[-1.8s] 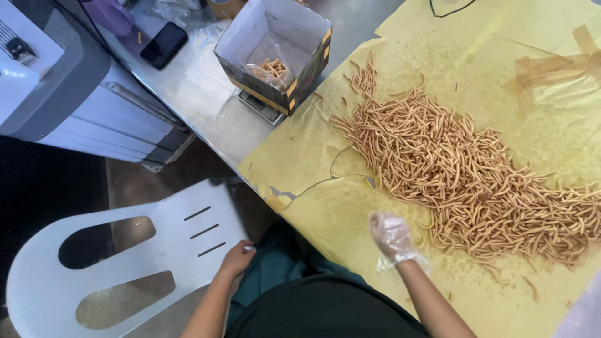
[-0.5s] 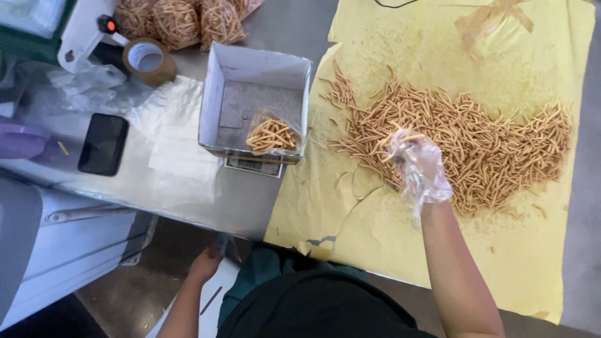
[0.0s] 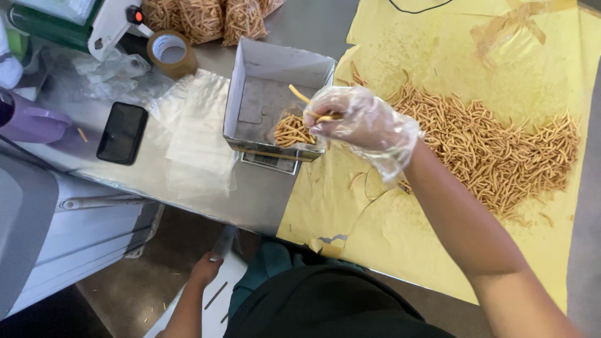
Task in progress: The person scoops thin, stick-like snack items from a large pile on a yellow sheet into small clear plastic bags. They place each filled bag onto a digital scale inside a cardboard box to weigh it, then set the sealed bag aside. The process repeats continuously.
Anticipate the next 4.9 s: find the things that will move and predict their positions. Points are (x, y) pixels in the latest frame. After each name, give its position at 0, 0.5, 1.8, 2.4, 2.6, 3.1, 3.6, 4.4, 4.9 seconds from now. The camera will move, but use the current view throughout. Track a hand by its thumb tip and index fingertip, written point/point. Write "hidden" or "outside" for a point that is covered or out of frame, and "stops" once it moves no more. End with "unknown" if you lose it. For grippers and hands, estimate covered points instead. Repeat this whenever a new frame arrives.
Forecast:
clear plastic bag of snack sticks: (294, 131) (294, 131) (294, 131) (294, 131) (294, 131) (294, 131) (294, 131) (294, 131) (337, 62)
handful of snack sticks: (317, 111) (299, 112) hidden hidden hidden hidden hidden hidden hidden
few snack sticks: hidden hidden (358, 148) (358, 146) (371, 133) (323, 113) (359, 121) (398, 172) (404, 176)
left hand: (225, 257)/(217, 251) (227, 256)/(221, 251) (223, 253)/(216, 248) (212, 253)/(205, 248) (217, 248)/(211, 244) (217, 251)/(211, 245) (191, 239)/(188, 236) (275, 159)/(257, 133) outside
right hand: (312, 131)/(308, 123) (309, 121)/(297, 115) (368, 155)/(360, 143) (357, 146)/(356, 146) (370, 135)/(371, 130) (314, 117)/(310, 110) (358, 122)/(359, 115) (400, 172)/(401, 166) (402, 179)/(400, 172)

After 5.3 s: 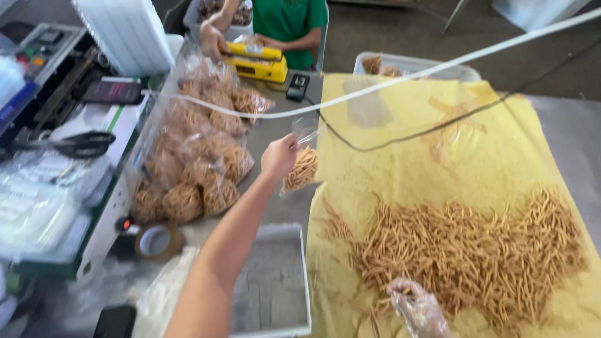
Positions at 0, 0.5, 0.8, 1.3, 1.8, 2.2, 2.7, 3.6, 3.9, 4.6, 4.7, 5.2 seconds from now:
clear plastic bag of snack sticks: (300, 164) (235, 109) hidden hidden hidden hidden hidden hidden hidden hidden hidden hidden
small clear plastic snack bag: hidden hidden hidden hidden outside outside outside outside outside (400, 324) (418, 328) (441, 307)
left hand: (298, 144)/(295, 144) (234, 111)/(225, 100) (220, 128)/(208, 123) outside outside outside outside outside outside (411, 293)/(410, 290) (414, 293)/(415, 287) (422, 314)/(412, 321)
right hand: (395, 294)/(393, 285) (374, 250)/(379, 244) (375, 243)/(386, 233) (392, 227)/(415, 215) (342, 326)/(340, 314) outside outside outside/(388, 337) outside outside outside/(503, 335) (472, 313)/(484, 276)

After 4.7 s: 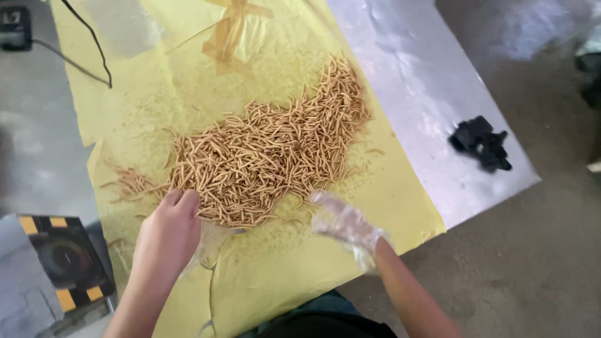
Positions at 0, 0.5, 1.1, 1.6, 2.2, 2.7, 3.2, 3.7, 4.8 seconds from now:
small clear plastic snack bag: (202, 246) (198, 223) (240, 179) (245, 166) (248, 147) (240, 150) (233, 140) (235, 155) (229, 159)
handful of snack sticks: hidden hidden (320, 141) (247, 130) (241, 137) hidden hidden hidden hidden
handful of snack sticks: hidden hidden hidden hidden hidden hidden (341, 81) (333, 66) (227, 92)
left hand: (190, 218)/(190, 212) (157, 248)/(149, 259) (231, 180)/(229, 158) (232, 163)/(230, 141) (235, 155)/(228, 131) (216, 146)/(213, 111) (216, 152)/(208, 119) (217, 170)/(198, 138) (224, 149)/(202, 119)
right hand: (318, 227)/(316, 198) (303, 189)/(310, 152) (319, 154)/(314, 142) (261, 148)/(258, 146) (235, 131)/(246, 133) (274, 121)/(261, 112) (338, 99)/(340, 85) (321, 96)/(325, 76) (209, 119)/(212, 90)

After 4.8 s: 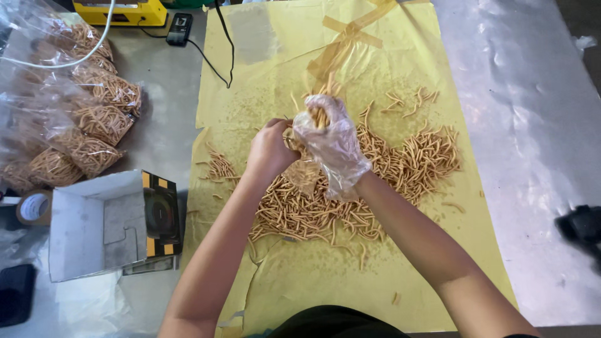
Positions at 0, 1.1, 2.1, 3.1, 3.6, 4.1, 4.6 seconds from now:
small clear plastic snack bag: (302, 164) (311, 159) (281, 188) (328, 152) (318, 154) (328, 158) (307, 183)
handful of snack sticks: hidden hidden (406, 134) (381, 79) (336, 137) hidden hidden
left hand: (301, 154)/(290, 122) (280, 169)/(288, 126) (269, 188)/(273, 154) (317, 151)/(323, 114) (309, 145)/(317, 112) (295, 161)/(312, 118) (293, 192)/(303, 157)
right hand: (297, 125)/(308, 100) (344, 141)/(342, 133) (401, 146)/(414, 140) (372, 82)/(388, 62) (335, 144)/(327, 139) (352, 131)/(358, 123) (329, 206)/(323, 189)

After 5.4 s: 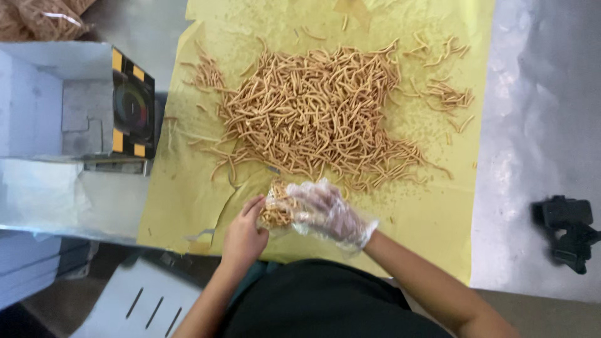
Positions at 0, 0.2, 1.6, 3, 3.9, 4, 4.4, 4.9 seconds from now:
small clear plastic snack bag: (279, 207) (285, 196) (87, 129) (95, 152) stops
left hand: (262, 229)/(268, 196) (264, 225)/(269, 191) (93, 155)/(54, 127) (210, 287)/(202, 282) (133, 285)/(133, 284) (144, 288)/(145, 285) (151, 278)/(152, 277) (154, 277)/(152, 277)
right hand: (305, 225)/(293, 218) (309, 213)/(306, 207) (291, 191)/(290, 170) (277, 204)/(274, 193) (234, 178)/(236, 176) (217, 172)/(215, 169) (98, 162)/(86, 150) (192, 225)/(200, 217)

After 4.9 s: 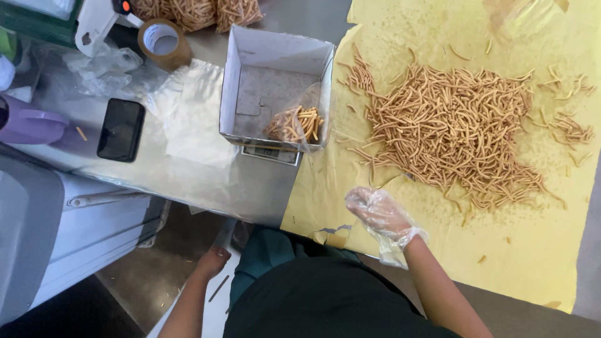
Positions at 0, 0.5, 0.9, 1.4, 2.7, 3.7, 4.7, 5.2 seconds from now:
small clear plastic snack bag: (298, 122) (298, 122) (318, 112) outside outside stops
empty clear plastic bag: hidden hidden hidden hidden hidden (343, 204) (431, 199) (427, 196)
left hand: (231, 252)/(227, 252) (234, 212)/(236, 207) (331, 93)/(324, 88) outside (221, 102)/(209, 72) (350, 181)/(350, 190) (401, 178)/(394, 177) (424, 179)/(408, 171)
right hand: (347, 205)/(348, 199) (339, 219)/(338, 209) (352, 222)/(353, 213) (372, 220)/(372, 214) (372, 204)/(372, 198) (362, 213)/(355, 202) (476, 207)/(475, 191) (436, 205)/(434, 199)

